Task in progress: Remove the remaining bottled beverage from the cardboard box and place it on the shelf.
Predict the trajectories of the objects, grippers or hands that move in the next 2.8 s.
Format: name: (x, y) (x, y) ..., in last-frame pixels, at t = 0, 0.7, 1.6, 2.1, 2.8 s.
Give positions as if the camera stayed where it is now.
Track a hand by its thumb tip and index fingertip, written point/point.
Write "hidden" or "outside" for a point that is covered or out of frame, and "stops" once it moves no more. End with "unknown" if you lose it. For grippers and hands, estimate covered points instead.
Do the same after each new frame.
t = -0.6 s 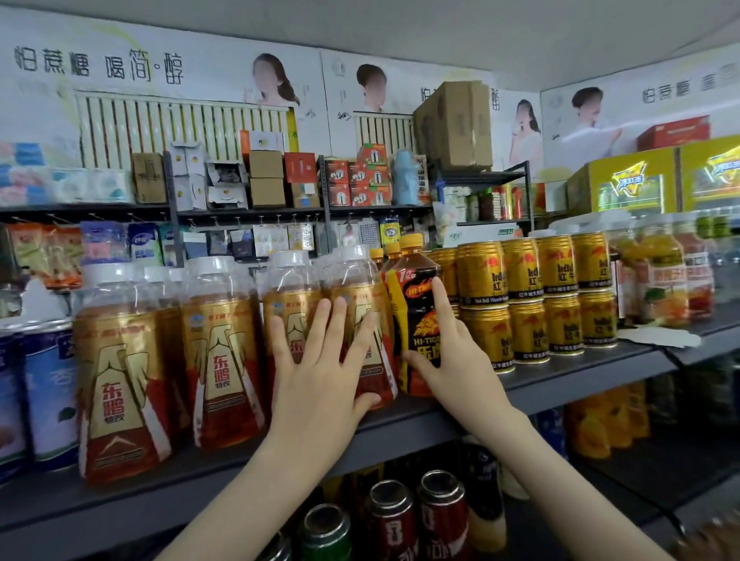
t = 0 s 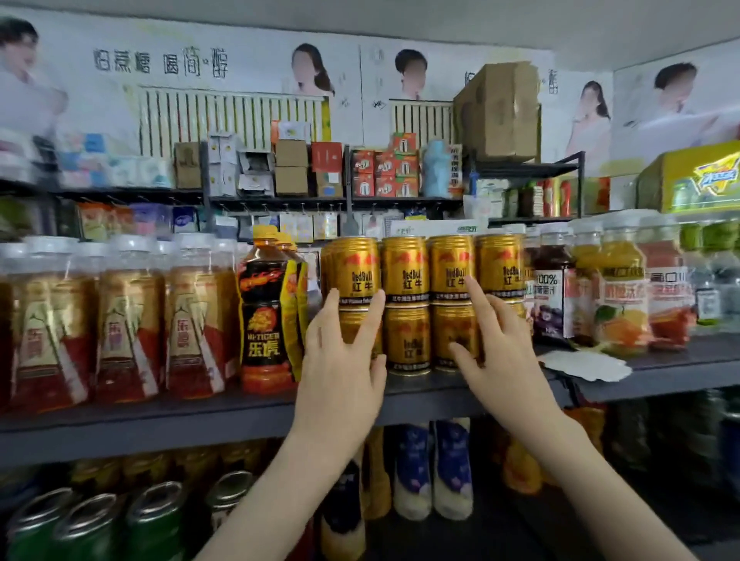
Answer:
left hand: (381, 351)/(379, 283) (384, 334)/(359, 267) (381, 329)/(354, 266) (420, 351)/(411, 279) (424, 349)/(412, 279)
right hand: (449, 342)/(466, 273) (383, 346)/(415, 273) (390, 336)/(411, 269) (443, 342)/(461, 274) (487, 330)/(510, 259)

